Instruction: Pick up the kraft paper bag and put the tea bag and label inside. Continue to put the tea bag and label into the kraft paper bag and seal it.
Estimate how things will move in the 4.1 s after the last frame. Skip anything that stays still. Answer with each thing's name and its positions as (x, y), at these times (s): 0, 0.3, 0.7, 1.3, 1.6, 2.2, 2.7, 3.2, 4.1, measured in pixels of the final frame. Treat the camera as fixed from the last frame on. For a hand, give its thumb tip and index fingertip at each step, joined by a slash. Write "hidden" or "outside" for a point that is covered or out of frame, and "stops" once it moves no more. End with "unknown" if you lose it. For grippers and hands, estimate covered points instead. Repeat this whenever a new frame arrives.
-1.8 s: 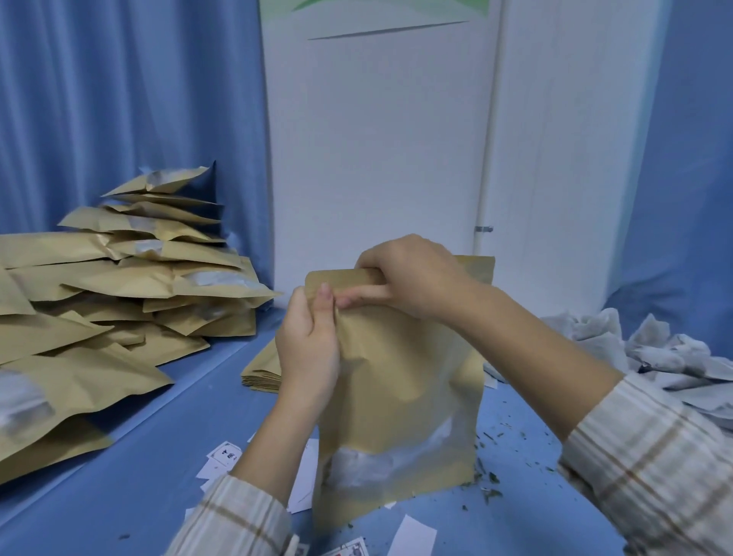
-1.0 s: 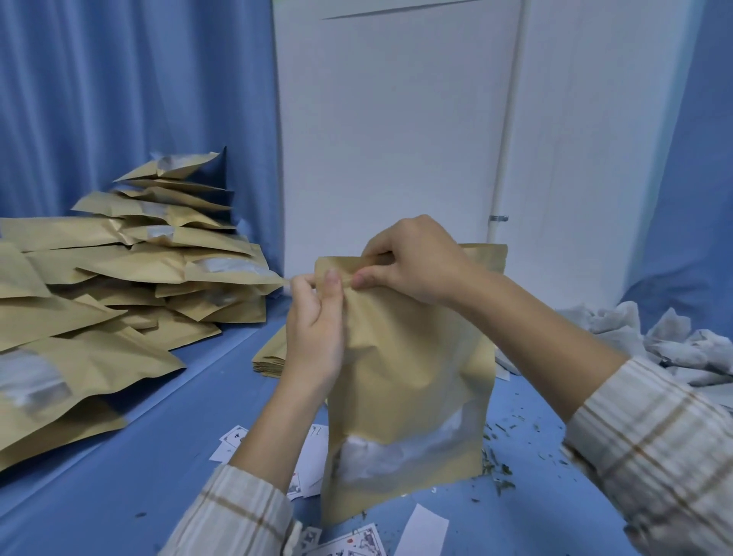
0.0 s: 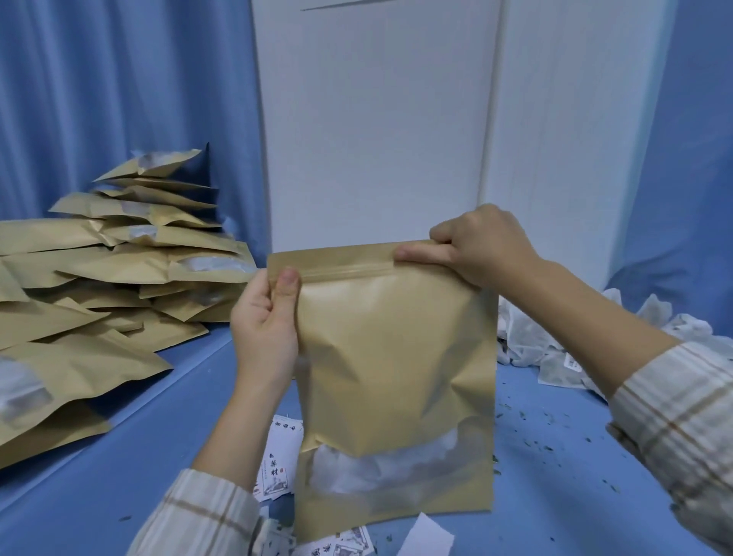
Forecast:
filled kraft paper bag with window: (395, 384) (409, 375) (381, 361) (362, 337) (357, 344) outside outside stops
kraft paper zip bag: (250, 346) (250, 346) (250, 346) (250, 346) (250, 346) (250, 346) (250, 346) (345, 332) (313, 360)
left hand: (287, 266)/(298, 292) (317, 257)/(324, 284) (341, 309)/(337, 306) (295, 284)/(295, 282) (326, 357)/(326, 358) outside/(51, 337) (253, 366)/(264, 358) (312, 364)/(316, 369) (282, 324)/(316, 318)
right hand: (404, 254)/(467, 250) (343, 247)/(407, 259) (397, 217)/(444, 260) (429, 302)/(415, 310) (415, 333)/(402, 336) outside (235, 343)/(236, 352) (319, 362)/(327, 363) (294, 378)/(299, 380)

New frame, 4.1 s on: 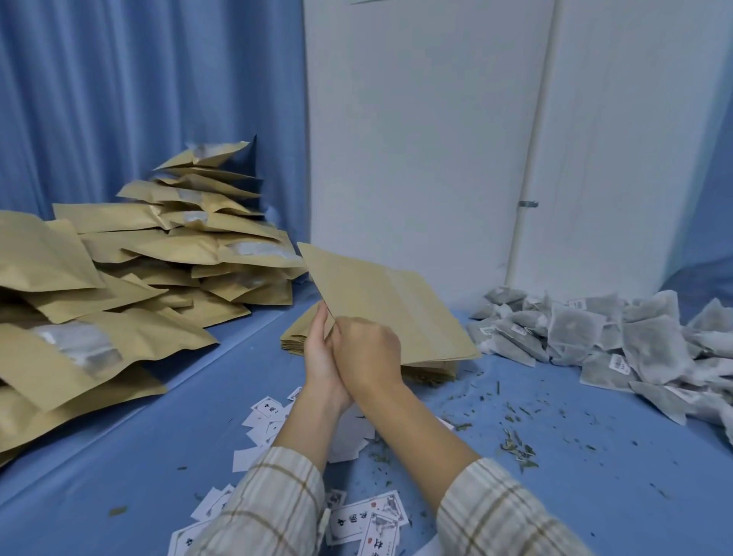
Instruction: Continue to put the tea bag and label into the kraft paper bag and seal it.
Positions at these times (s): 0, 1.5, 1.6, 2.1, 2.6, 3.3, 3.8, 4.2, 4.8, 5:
kraft paper zip bag: (389, 307) (348, 278) (347, 281) (327, 301) (310, 290) (281, 339) (325, 409) (364, 401) (360, 410) (346, 389)
left hand: (328, 302)/(360, 298) (332, 272)/(334, 290) (324, 270)/(341, 289) (310, 304)/(342, 329) (274, 307)/(295, 344) (336, 323)/(328, 283) (389, 423)/(384, 414) (430, 452)/(413, 430) (426, 406)/(427, 358) (416, 380)/(410, 339)
right hand: (336, 354)/(342, 356) (323, 306)/(324, 309) (321, 309)/(324, 312) (331, 317)/(330, 326) (363, 305)/(353, 340) (354, 346)/(354, 356) (388, 398)/(380, 395) unknown

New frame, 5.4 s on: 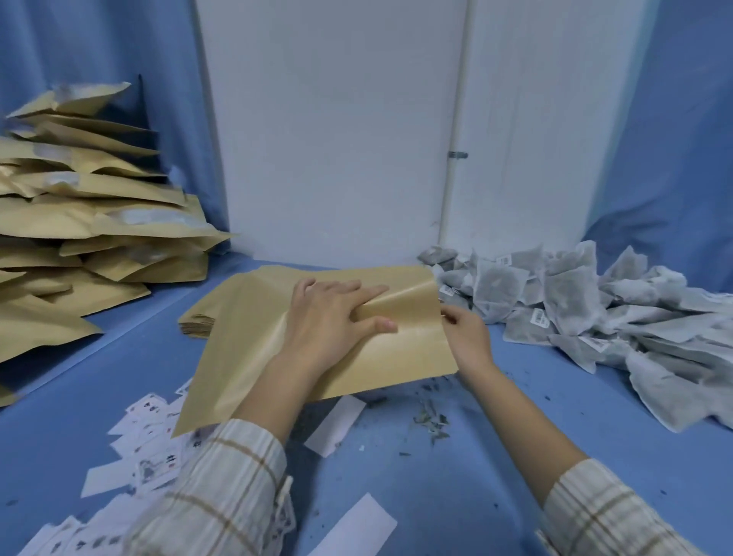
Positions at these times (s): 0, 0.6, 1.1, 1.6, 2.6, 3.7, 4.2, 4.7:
kraft paper zip bag: (321, 338) (368, 332) (356, 332) (387, 326) (389, 323) (399, 321) (415, 328) (416, 330)
square white tea bag: (499, 288) (499, 288) (478, 289) hidden hidden hidden hidden hidden
large white tea bag: (572, 299) (572, 299) (572, 299) (572, 299) (513, 304) hidden hidden hidden
crumpled white tea bag: hidden (570, 260) (570, 260) (570, 260) (570, 260) (553, 284) hidden hidden
left hand: (399, 318)/(389, 282) (438, 316)/(424, 286) (427, 312)/(413, 282) (455, 322)/(446, 285) (454, 320)/(444, 281) (465, 321)/(452, 284) (476, 325)/(467, 290) (481, 337)/(476, 299)
right hand: (429, 319)/(415, 312) (478, 305)/(527, 298) (508, 298)/(500, 279) (467, 308)/(455, 302) (526, 290)/(521, 283) (566, 284)/(559, 276) (479, 316)/(468, 304) (518, 335)/(510, 336)

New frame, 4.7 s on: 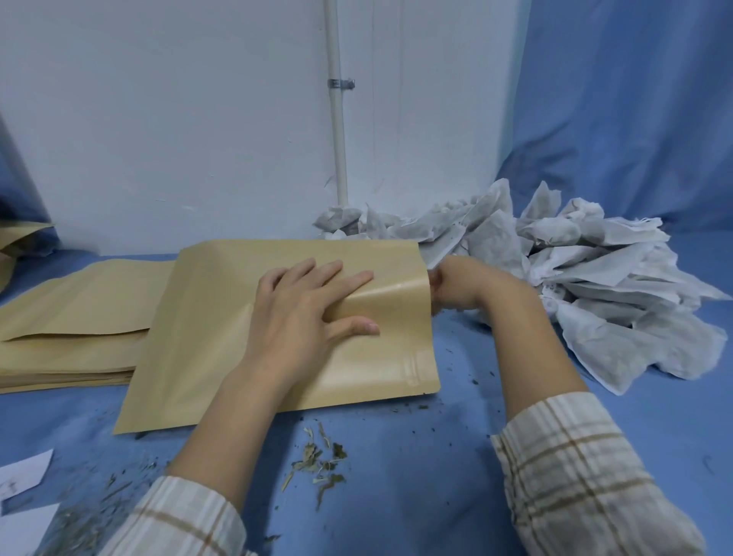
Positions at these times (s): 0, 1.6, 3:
kraft paper zip bag: (284, 329) (270, 304) (238, 332)
white tea bag with tag: (438, 224) (438, 224) (414, 228)
left hand: (376, 323)/(369, 268) (364, 301)/(354, 259) (335, 304)/(322, 260)
right hand: (432, 306)/(423, 308) (358, 271)/(351, 283) (415, 242)/(426, 215)

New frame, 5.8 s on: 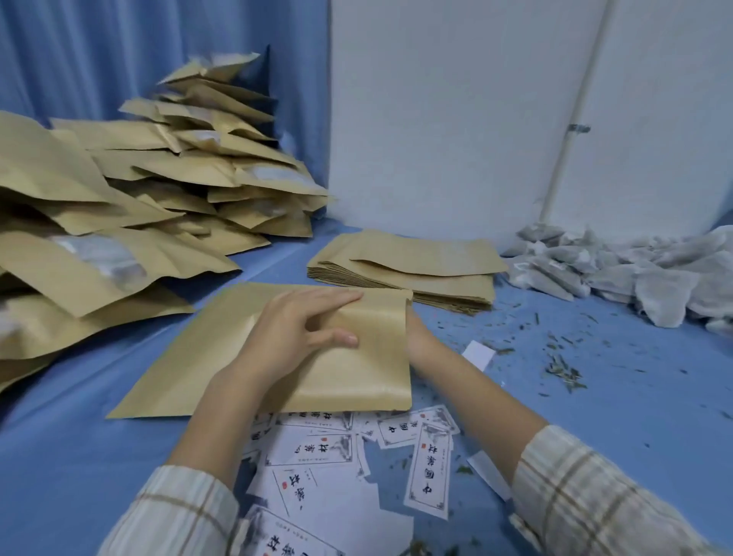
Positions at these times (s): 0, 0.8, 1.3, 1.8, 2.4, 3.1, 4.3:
kraft paper zip bag: (286, 350) (309, 360) (325, 362) (372, 302) (426, 184) (513, 230) (467, 247)
white paper label: (478, 357) (496, 339) hidden hidden hidden hidden hidden
left hand: (358, 345)/(364, 296) (393, 342)/(394, 294) (421, 360)/(418, 294) (430, 353)/(446, 258) (415, 113)/(414, 104) (467, 116)/(477, 131) (379, 95)/(386, 108)
right hand: (382, 314)/(368, 321) (500, 317)/(498, 310) (367, 367)/(372, 356) (412, 267)/(399, 275) (455, 77)/(544, 111) (499, 111)/(521, 168) (527, 113)/(543, 90)

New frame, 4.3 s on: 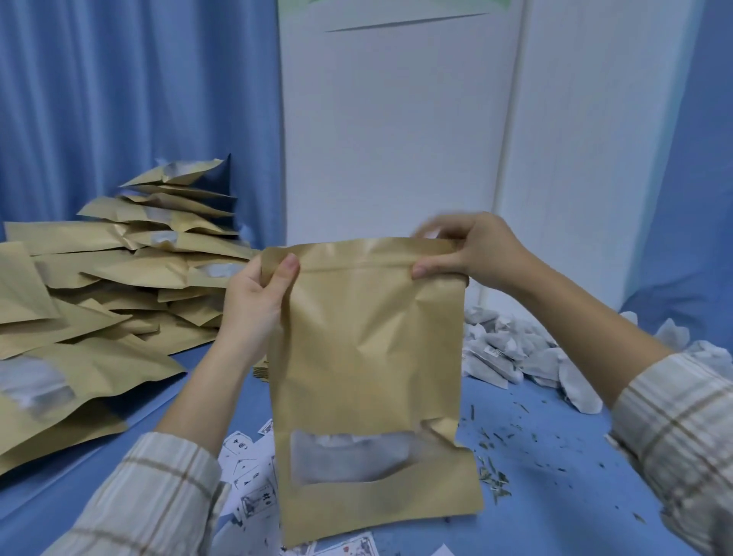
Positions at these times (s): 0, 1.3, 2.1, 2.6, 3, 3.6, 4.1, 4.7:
kraft paper zip bag: (369, 384) (384, 399) (355, 420) (389, 410) (396, 412) (359, 427) (382, 402) (378, 419)
left hand: (290, 253)/(296, 263) (324, 265)/(304, 309) (269, 267)/(268, 306) (306, 276)/(298, 322) (293, 274)/(298, 323) (251, 284)/(248, 334) (291, 265)/(296, 309) (288, 286)/(285, 324)
right hand: (407, 274)/(423, 249) (333, 273)/(371, 276) (375, 292)/(431, 282) (292, 247)/(357, 268) (284, 261)/(327, 287) (386, 247)/(427, 288) (308, 231)/(340, 270) (339, 248)/(364, 284)

